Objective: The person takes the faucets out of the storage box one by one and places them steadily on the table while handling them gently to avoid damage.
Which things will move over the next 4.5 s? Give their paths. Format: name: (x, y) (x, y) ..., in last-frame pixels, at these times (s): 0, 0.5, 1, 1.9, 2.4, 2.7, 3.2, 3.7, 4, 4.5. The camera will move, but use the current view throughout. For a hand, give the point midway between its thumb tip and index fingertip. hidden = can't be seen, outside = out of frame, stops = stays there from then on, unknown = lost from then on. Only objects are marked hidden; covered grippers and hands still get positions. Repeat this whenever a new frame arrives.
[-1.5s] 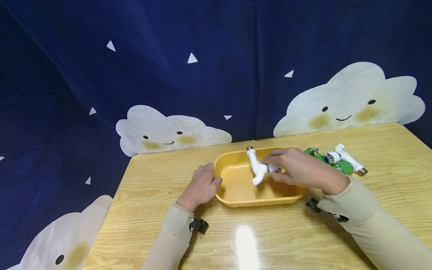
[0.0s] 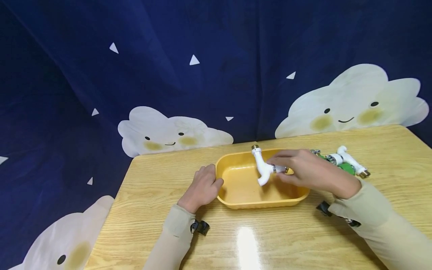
white plastic faucet with brass thread: (264, 168) (270, 171) (272, 173) (274, 172) (278, 172) (279, 171) (283, 170) (288, 167) (292, 166) (297, 163)
right hand: (275, 170) (280, 172) (281, 173) (286, 173) (289, 172) (291, 172) (295, 171) (299, 168) (303, 166) (305, 165)

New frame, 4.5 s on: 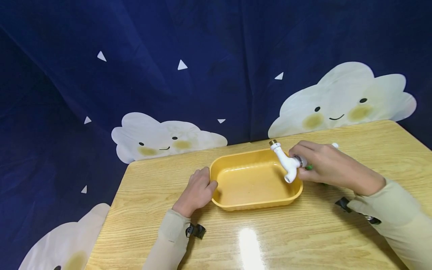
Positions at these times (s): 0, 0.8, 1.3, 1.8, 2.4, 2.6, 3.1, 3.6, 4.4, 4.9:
white plastic faucet with brass thread: (288, 163) (295, 156) (300, 152) (308, 149) (313, 147) (315, 146) (319, 145) (319, 145) (324, 151) (331, 150)
right hand: (297, 164) (301, 158) (307, 154) (314, 151) (319, 148) (320, 148) (323, 147) (323, 146) (330, 154) (337, 152)

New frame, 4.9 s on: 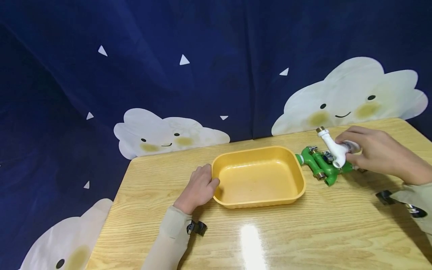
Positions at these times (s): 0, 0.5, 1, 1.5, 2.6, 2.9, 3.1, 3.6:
white plastic faucet with brass thread: (336, 149) (342, 147) (348, 147) (353, 148) (361, 152) (363, 154) (365, 155) (367, 157)
right hand: (342, 151) (348, 148) (355, 148) (359, 148) (369, 151) (371, 153) (373, 154) (376, 157)

